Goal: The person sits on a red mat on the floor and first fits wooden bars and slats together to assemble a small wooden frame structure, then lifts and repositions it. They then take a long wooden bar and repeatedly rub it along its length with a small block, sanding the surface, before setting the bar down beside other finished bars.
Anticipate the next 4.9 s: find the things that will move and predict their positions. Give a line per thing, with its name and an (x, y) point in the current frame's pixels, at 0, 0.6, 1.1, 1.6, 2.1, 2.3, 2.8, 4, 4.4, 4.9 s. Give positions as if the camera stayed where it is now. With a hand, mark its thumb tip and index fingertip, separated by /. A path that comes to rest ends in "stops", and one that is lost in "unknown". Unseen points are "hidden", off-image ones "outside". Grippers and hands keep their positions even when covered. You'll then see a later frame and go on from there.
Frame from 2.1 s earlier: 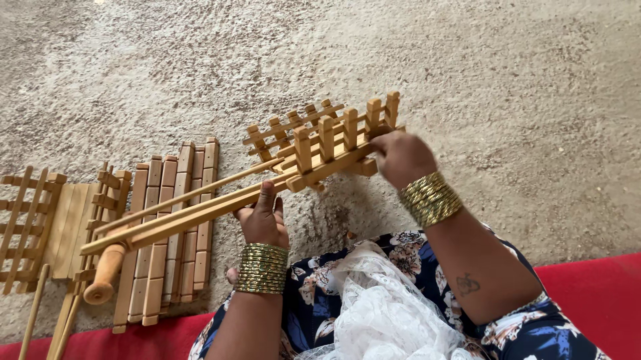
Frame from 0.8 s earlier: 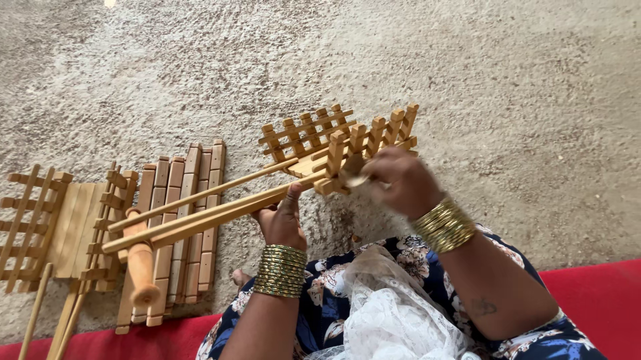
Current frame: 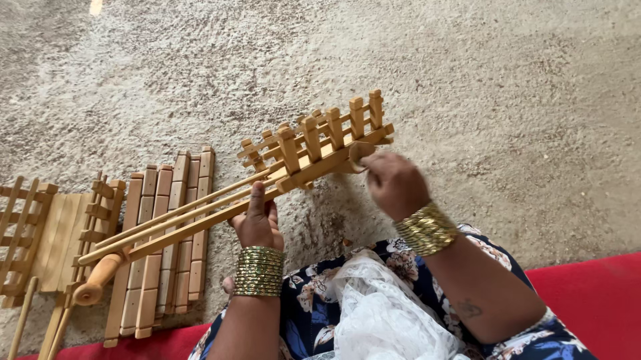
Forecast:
wooden toy cart frame: (280, 172) (276, 176) (268, 191) (269, 178) (253, 185) (257, 186) (266, 223) (231, 218) (242, 219) (236, 220)
small folded sandpaper piece: (360, 154) (392, 141) (407, 162) hidden hidden hidden (325, 207) (322, 217) (314, 194) (318, 215)
left hand: (257, 185)/(245, 195) (250, 187)/(235, 193) (225, 200)/(218, 188) (204, 193)/(199, 174) (161, 198)/(170, 187) (165, 203)/(169, 190) (184, 221)/(183, 209) (136, 210)/(135, 198) (160, 195)/(163, 188) (158, 198)/(160, 189)
right hand: (368, 166)/(364, 162) (397, 158)/(392, 142) (407, 162)/(398, 156) (392, 141)/(385, 138) (392, 149)/(382, 143) (398, 153)/(386, 152) (342, 207)/(340, 218) (335, 218)/(329, 226) (330, 199)/(325, 200) (326, 215)/(323, 219)

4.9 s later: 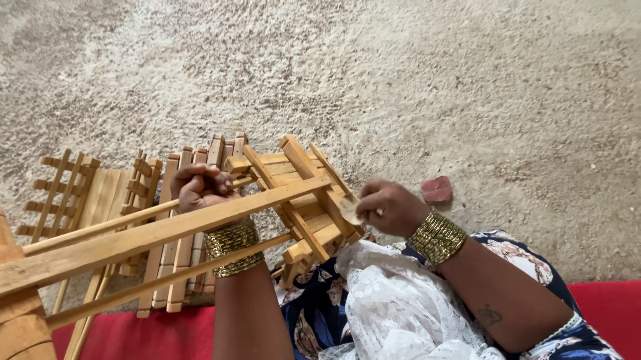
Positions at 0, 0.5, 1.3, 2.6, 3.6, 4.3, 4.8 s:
wooden toy cart frame: (268, 207) (262, 202) (261, 180) (163, 227) (48, 250) (66, 242) (57, 247)
small folded sandpaper piece: (350, 208) (358, 193) hidden hidden hidden hidden hidden
left hand: (196, 179)/(199, 171) (183, 182)/(182, 172) (174, 190)/(161, 182) (79, 286)/(97, 262) (27, 331)/(29, 293) (63, 293)/(70, 273) (76, 288)/(85, 279)
right hand: (358, 209)/(355, 213) (374, 194)/(367, 194) (357, 179)/(349, 163) (280, 73)/(291, 79) (104, 141)/(100, 136) (109, 150)/(99, 155) (110, 163)/(79, 163)

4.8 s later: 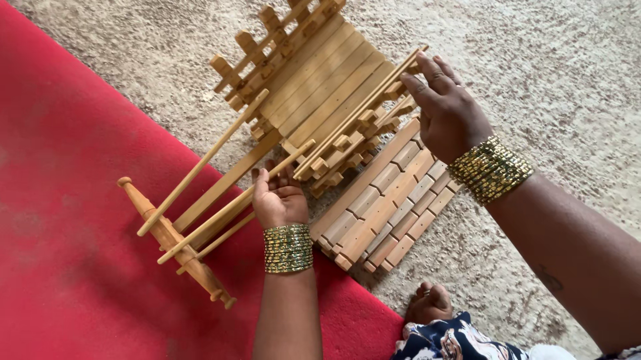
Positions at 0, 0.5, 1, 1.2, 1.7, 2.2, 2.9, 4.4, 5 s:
wooden bar with zigzag carving: (390, 200) (390, 200) (390, 200) (390, 200) (390, 200) (404, 189) (502, 167) outside outside
small folded sandpaper piece: hidden hidden hidden hidden hidden (432, 247) (469, 236) hidden hidden
left hand: (260, 167)/(266, 162) (242, 170)/(257, 163) (247, 176)/(246, 176) (246, 175)/(246, 172) (261, 204)/(251, 191) (367, 247)/(356, 220) (459, 249)/(454, 217) outside outside
right hand: (424, 96)/(402, 74) (422, 94)/(399, 71) (415, 108)/(391, 88) (409, 123)/(388, 106) (420, 194)/(413, 180) (434, 212)/(420, 214) (477, 223)/(471, 203) (624, 347)/(619, 307) outside

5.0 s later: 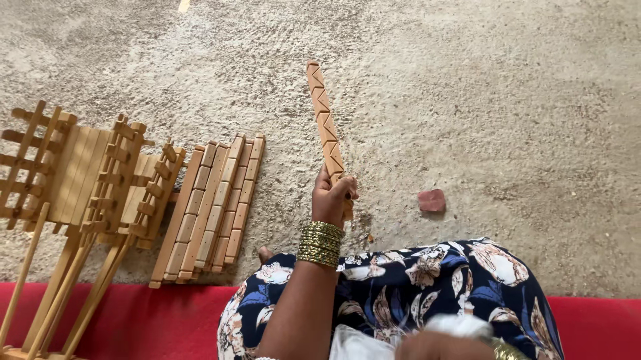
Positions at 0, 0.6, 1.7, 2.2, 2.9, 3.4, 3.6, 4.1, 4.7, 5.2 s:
wooden bar with zigzag carving: (330, 142) (342, 144) (364, 156) (393, 162) (388, 159) (351, 157) (387, 163) (348, 151) (372, 164) (383, 170)
small folded sandpaper piece: hidden hidden (366, 150) (401, 125) (387, 140) (355, 166) (390, 135) (354, 164) (366, 156) (383, 142)
left hand: (350, 179)/(341, 158) (357, 178)/(353, 162) (351, 184)/(367, 186) (375, 193)/(385, 186) (386, 189)/(393, 185) (349, 183)/(363, 186) (368, 189)/(386, 206) (341, 175)/(359, 178) (375, 204)/(368, 182) (383, 193)/(386, 189)
right hand: (404, 354)/(393, 340) (371, 203)/(368, 185) (367, 164)/(360, 153) (402, 132)/(392, 124) (399, 152)/(384, 137) (360, 176)/(350, 173) (401, 151)/(386, 140) (369, 172)/(350, 171) (366, 168)/(361, 168) (394, 149)/(378, 151)

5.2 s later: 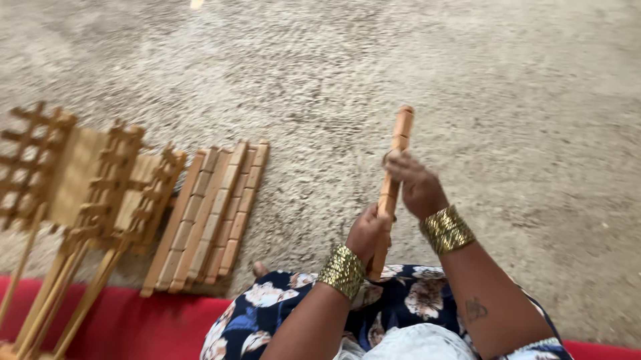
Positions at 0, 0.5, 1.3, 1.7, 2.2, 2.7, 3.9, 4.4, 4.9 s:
wooden bar with zigzag carving: (390, 190) (395, 191) (370, 177) (341, 173) (322, 175) (346, 178) (338, 174) (335, 179) (330, 181)
small folded sandpaper piece: (392, 159) (408, 141) (374, 166) (346, 187) (335, 202) (348, 188) (359, 206) (354, 214) (351, 216)
left hand: (389, 214)/(392, 208) (392, 209)/(400, 212) (362, 198)/(373, 202) (333, 190)/(350, 193) (316, 184)/(335, 184) (336, 192)/(359, 188) (336, 186)/(354, 188) (326, 189)/(349, 195) (322, 191)/(338, 187)
right hand: (403, 167)/(386, 168) (422, 159)/(407, 143) (389, 173)/(371, 173) (359, 198)/(343, 198) (348, 215)/(334, 207) (352, 202)/(345, 195) (383, 225)/(357, 208) (369, 227)/(352, 222) (357, 240)/(348, 230)

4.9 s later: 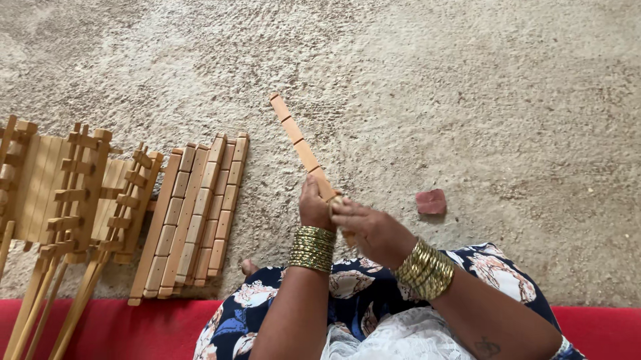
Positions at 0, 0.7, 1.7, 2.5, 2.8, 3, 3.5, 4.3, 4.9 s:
wooden bar with zigzag carving: (314, 170) (319, 166) (351, 175) (340, 173) (353, 172) (332, 170) (344, 176) (317, 174) (311, 175)
small folded sandpaper piece: (337, 205) (335, 202) (352, 177) (337, 184) (340, 182) (342, 181) (348, 178) (341, 195) (336, 208)
left hand: (306, 181)/(323, 175) (309, 174)/(337, 178) (350, 190)/(357, 192) (335, 178)/(352, 180) (348, 184)/(352, 177) (328, 180)/(346, 185) (340, 180)/(357, 184) (312, 177)/(333, 183) (310, 170)/(323, 176)
right hand: (345, 229)/(335, 219) (345, 217)/(337, 210) (359, 187)/(349, 183) (348, 204)/(336, 193) (374, 176)/(362, 170) (355, 195)/(347, 188) (357, 184)/(344, 180) (350, 212)/(331, 201) (350, 220)/(332, 212)

